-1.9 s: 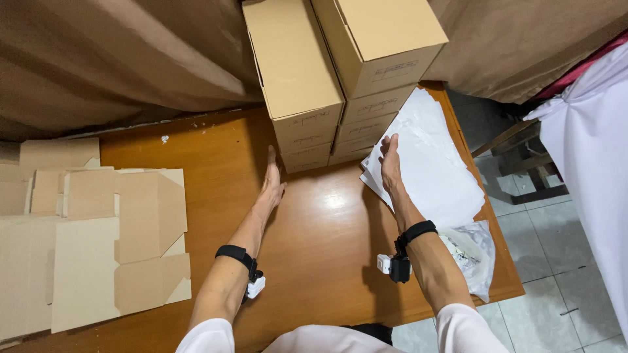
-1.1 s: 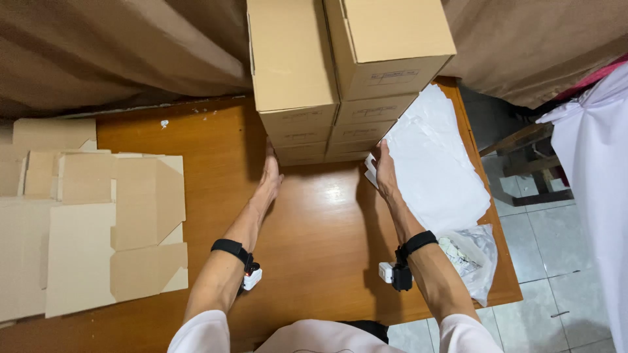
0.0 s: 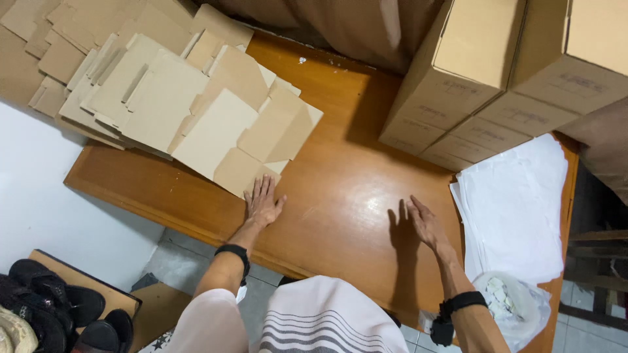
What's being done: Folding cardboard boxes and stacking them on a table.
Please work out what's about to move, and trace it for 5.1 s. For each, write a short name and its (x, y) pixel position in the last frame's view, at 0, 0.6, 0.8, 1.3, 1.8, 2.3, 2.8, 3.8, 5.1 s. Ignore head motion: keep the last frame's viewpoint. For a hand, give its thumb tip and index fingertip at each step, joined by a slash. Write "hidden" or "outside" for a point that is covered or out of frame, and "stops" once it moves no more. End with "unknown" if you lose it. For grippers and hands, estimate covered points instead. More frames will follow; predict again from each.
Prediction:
brown folding cardboard box: (240, 142) (330, 226) (356, 246) (371, 255) (400, 298) (395, 291) (394, 270) (386, 261) (385, 263)
left hand: (284, 198)/(269, 177) (298, 281)/(303, 252) (313, 301)/(320, 274) (319, 257)/(304, 234) (330, 263)/(322, 228) (354, 271)/(345, 225) (336, 215)/(339, 202) (312, 212)/(311, 204) (349, 246)/(325, 214)
right hand: (409, 204)/(412, 196) (366, 275)/(366, 241) (374, 296)/(369, 258) (388, 276)/(386, 264) (411, 254)/(410, 248) (402, 235)/(399, 232) (411, 286)/(414, 270) (414, 275)/(459, 256) (393, 256)/(429, 230)

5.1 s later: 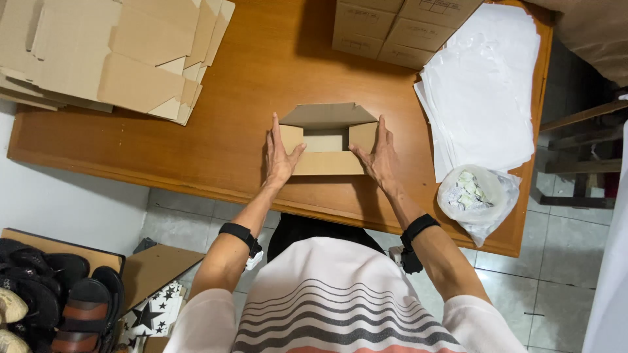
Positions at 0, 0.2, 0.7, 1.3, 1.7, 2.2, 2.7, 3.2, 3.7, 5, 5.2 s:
brown folding cardboard box: (327, 142) (328, 142) (327, 148) (326, 148) (324, 147) (328, 120) (327, 129) (330, 129) (332, 127) (339, 111) (337, 109)
left hand: (306, 147)/(272, 114) (305, 145)/(273, 114) (299, 140)/(287, 127) (303, 144)/(278, 117) (270, 122)/(272, 132) (263, 120)/(267, 119) (278, 141)/(273, 131) (287, 129)/(282, 126) (276, 113)/(276, 124) (291, 131)/(290, 97) (287, 123)/(288, 97)
right hand: (347, 146)/(385, 114) (351, 147)/(386, 117) (363, 137)/(377, 120) (355, 139)/(378, 120) (382, 124)/(377, 137) (404, 117)/(388, 139) (376, 140)/(379, 147) (382, 139)/(387, 133) (386, 141)/(389, 134) (450, 140)/(457, 138) (458, 132)/(459, 136)

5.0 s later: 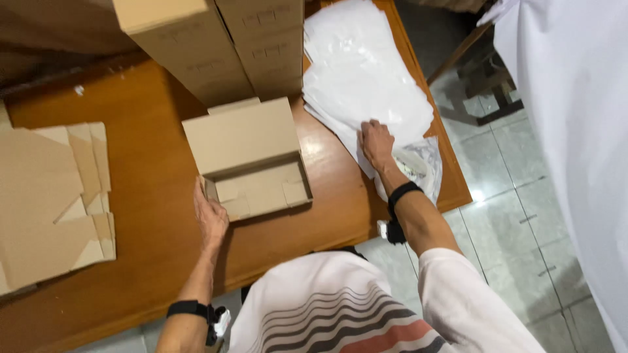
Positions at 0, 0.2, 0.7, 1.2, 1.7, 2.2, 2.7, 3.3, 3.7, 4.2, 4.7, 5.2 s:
brown folding cardboard box: (250, 165) (248, 163) (257, 162) (258, 163) (231, 173) (256, 173) (265, 174) stops
white tissue paper sheet: (365, 76) (363, 80) (359, 95) (353, 88) (272, 158) (248, 181) (263, 177) (265, 186) (266, 180) stops
left hand: (217, 208)/(198, 180) (210, 202)/(196, 181) (223, 206)/(204, 178) (221, 200)/(205, 179) (217, 196)/(211, 181) (216, 205)/(211, 191) (240, 186)/(237, 169) (244, 190)/(243, 177) (244, 199)/(241, 175) (236, 204)/(205, 173) (238, 200)/(215, 182) (239, 187)/(205, 169)
right hand: (359, 134)/(365, 129) (361, 125)/(365, 127) (359, 123)/(366, 125) (349, 116)/(353, 116) (241, 176)/(247, 176) (268, 184)/(265, 162) (283, 186)/(289, 169) (269, 221)/(274, 212) (263, 214)/(260, 201) (264, 208)/(262, 188) (279, 214)/(267, 191) (245, 218)/(259, 211)

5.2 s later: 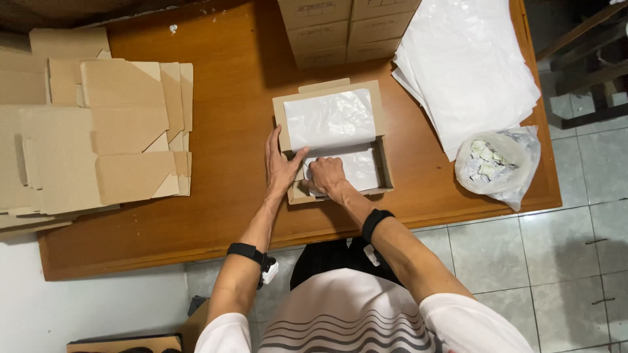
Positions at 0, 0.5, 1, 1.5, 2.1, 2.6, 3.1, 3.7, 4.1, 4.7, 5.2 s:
small silica gel packet: hidden hidden hidden hidden hidden hidden hidden hidden hidden (482, 161) (333, 172)
left hand: (307, 149)/(278, 125) (309, 147)/(283, 122) (307, 141)/(292, 123) (298, 135)/(295, 135) (321, 171)/(325, 160) (312, 188)/(310, 155) (312, 190)/(314, 152) (321, 151)/(320, 128) (310, 146)/(309, 127) (301, 149)/(300, 120) (299, 148)/(302, 132)
right hand: (303, 181)/(317, 177) (300, 181)/(309, 182) (317, 167)/(311, 157) (321, 176)/(310, 154) (351, 177)/(341, 166) (352, 191)/(348, 158) (355, 155)/(358, 128) (358, 147)/(367, 128) (367, 140)/(379, 128) (477, 162)/(481, 158) (361, 149)/(367, 139)

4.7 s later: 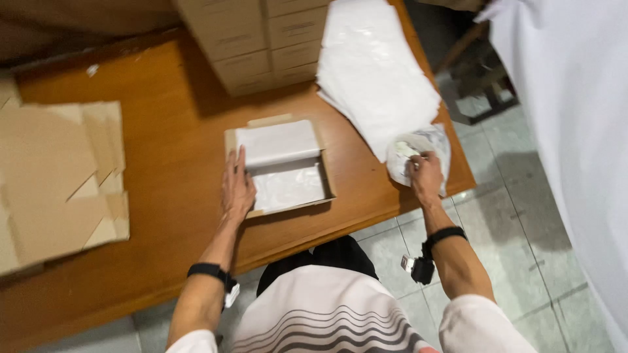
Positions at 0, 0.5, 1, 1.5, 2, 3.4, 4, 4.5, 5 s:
brown folding cardboard box: (280, 167) (280, 165) (280, 164) (280, 166) (281, 165) (282, 159) (283, 156) stops
white tissue paper sheet: (282, 165) (280, 165) (282, 168) (283, 166) (283, 175) stops
small silica gel packet: (413, 162) (282, 193) (274, 195) (274, 195) hidden hidden hidden hidden hidden
left hand: (247, 175)/(241, 148) (244, 175)/(245, 159) (245, 182)/(250, 177) (269, 186)/(263, 160) (264, 188)/(264, 183) (244, 191)/(240, 182) (256, 204)/(240, 182) (268, 198)/(261, 187) (256, 197)/(266, 182)
right hand: (410, 163)/(412, 159) (304, 167)/(309, 157) (317, 171)/(309, 160) (302, 166)/(316, 137) (306, 165)/(312, 148) (335, 172)/(332, 161) (328, 191)/(334, 162) (322, 192)/(324, 177) (317, 184)/(320, 173)

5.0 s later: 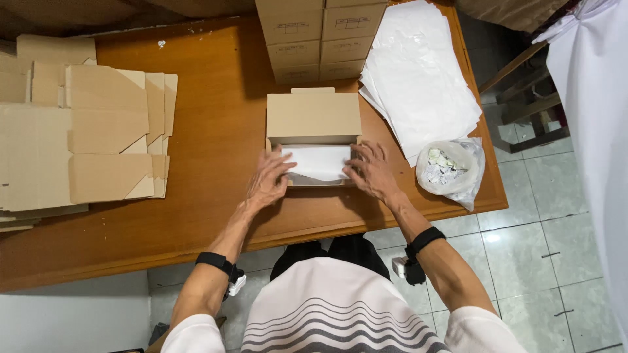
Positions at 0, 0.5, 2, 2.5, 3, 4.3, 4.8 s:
brown folding cardboard box: (314, 141) (316, 142) (312, 142) (313, 143) (314, 162) (315, 161) (312, 167)
left hand: (284, 179)/(295, 167) (305, 203)/(299, 184) (275, 183)/(263, 158) (275, 186)/(263, 161) (276, 191)/(261, 160) (303, 191)/(308, 166) (295, 190)/(304, 176)
right hand: (344, 175)/(348, 167) (329, 205)/(333, 182) (363, 150)/(363, 135) (361, 142)/(357, 132) (368, 144)/(358, 142) (333, 193)/(329, 167) (337, 164)/(348, 139)

